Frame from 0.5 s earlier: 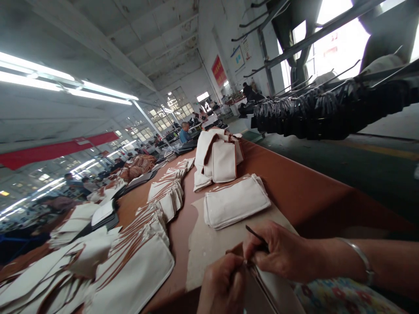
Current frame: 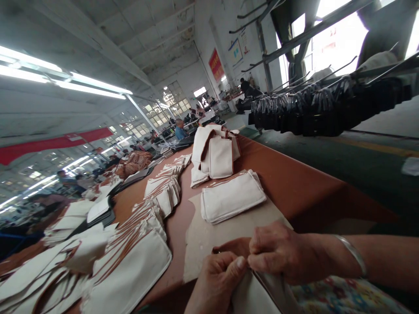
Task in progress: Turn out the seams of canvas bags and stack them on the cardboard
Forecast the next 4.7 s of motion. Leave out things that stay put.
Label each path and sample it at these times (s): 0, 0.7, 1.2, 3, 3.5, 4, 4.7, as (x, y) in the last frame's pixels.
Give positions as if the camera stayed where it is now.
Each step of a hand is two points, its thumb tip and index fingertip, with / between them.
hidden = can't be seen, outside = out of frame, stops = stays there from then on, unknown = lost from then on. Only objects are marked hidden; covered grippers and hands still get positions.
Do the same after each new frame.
thin metal awl with red handle: (252, 232) (251, 235) hidden hidden hidden (230, 243) (249, 224)
white canvas bag with brown trim: (259, 288) (263, 281) (264, 278) (264, 284) (270, 280) (264, 288) (244, 298)
left hand: (248, 258)/(244, 279) (245, 271)/(247, 281) (248, 269)/(244, 282) unknown
right hand: (260, 274)/(258, 275) (254, 272)/(267, 268) unknown

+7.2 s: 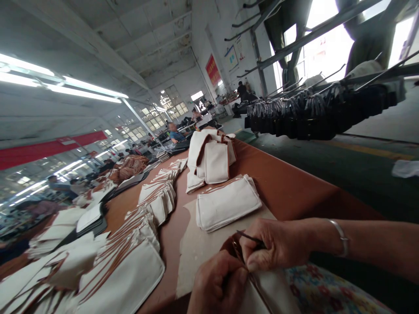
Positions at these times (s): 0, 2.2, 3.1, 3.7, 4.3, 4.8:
thin metal awl with red handle: (251, 239) (233, 166) (259, 165) (243, 184) (233, 186) (238, 240)
white canvas bag with brown trim: (262, 286) (208, 150) stops
white canvas bag with brown trim: (228, 201) (228, 201) (226, 203) (232, 212) (234, 247) (239, 306)
left hand: (246, 268)/(240, 288) (219, 215)/(218, 208) (242, 188)/(239, 186) (225, 215)/(229, 221) unknown
right hand: (252, 276)/(263, 272) (221, 161)/(223, 165) (248, 168)/(248, 170) (238, 190)/(241, 190) (232, 191)/(234, 192) (235, 285)/(227, 269)

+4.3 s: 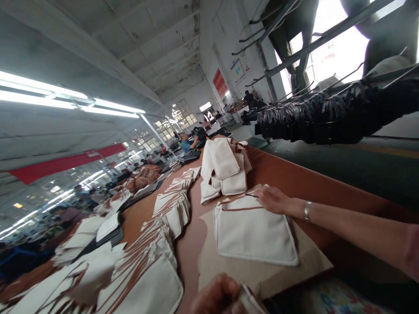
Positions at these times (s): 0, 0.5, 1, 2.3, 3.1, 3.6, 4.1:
thin metal awl with red handle: (255, 196) (279, 265) (282, 273) (313, 308) (301, 294) (321, 294) (313, 282)
white canvas bag with brown trim: (272, 269) outside outside outside outside outside outside
right hand: (255, 202)/(257, 203) outside/(269, 303) (278, 309)/(287, 311) outside outside outside outside

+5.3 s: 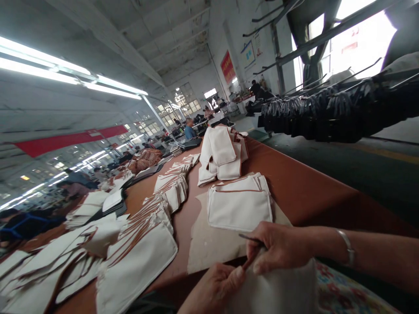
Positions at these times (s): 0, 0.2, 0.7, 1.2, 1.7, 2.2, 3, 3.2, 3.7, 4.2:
thin metal awl with red handle: (252, 239) (262, 209) (255, 229) (259, 230) (259, 225) (257, 231) (262, 232) (263, 232) (267, 232) (263, 234)
white canvas bag with brown trim: (272, 286) (252, 276) (260, 281) (261, 278) (264, 278) (268, 282) (267, 285) (269, 288) (272, 280) (275, 281)
left hand: (249, 274)/(252, 307) (215, 300)/(220, 295) (262, 280)/(251, 272) (256, 259)/(249, 267) (253, 258)/(253, 267) (252, 257)/(252, 268) (258, 251)/(262, 274) (265, 261)/(262, 274) (258, 263)/(258, 273) (256, 267)/(263, 276)
right hand: (258, 282)/(251, 269) (255, 233)/(256, 232) (255, 259)/(246, 250) (256, 252)/(258, 254) (255, 246)/(259, 250) (262, 258)/(260, 259) (276, 268)/(268, 270) (278, 275)/(267, 271) (263, 248)/(279, 260) (269, 264)/(281, 264)

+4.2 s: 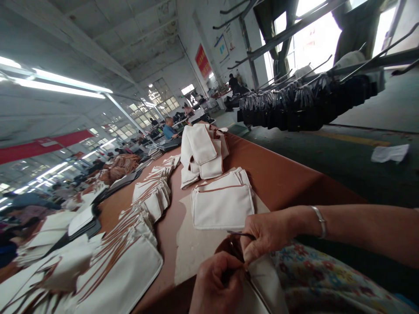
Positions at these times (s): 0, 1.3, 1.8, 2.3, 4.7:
thin metal awl with red handle: (242, 235) (235, 231) (220, 175) (213, 146) (230, 281)
white canvas bag with brown trim: (257, 282) (251, 265) (205, 184) (183, 144) (183, 144)
white canvas bag with brown trim: (223, 207) (223, 207) (223, 207) (223, 207) outside
right hand: (248, 267)/(261, 263) (232, 256)/(231, 249) (194, 267)/(198, 264) (205, 152)/(208, 155) outside

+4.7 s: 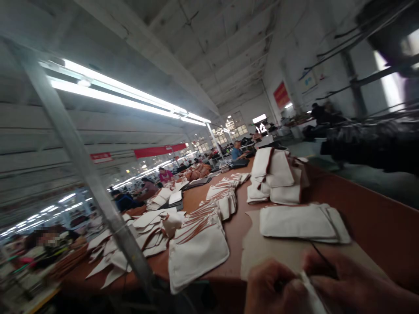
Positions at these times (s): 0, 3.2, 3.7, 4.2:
thin metal awl with red handle: (323, 258) (336, 245) (329, 231) (329, 226)
white canvas bag with brown trim: (314, 297) (303, 240) (316, 234) (335, 249)
right hand: (307, 278)/(305, 281) (340, 269)/(347, 273) (329, 249)/(337, 251) (326, 239)/(339, 254)

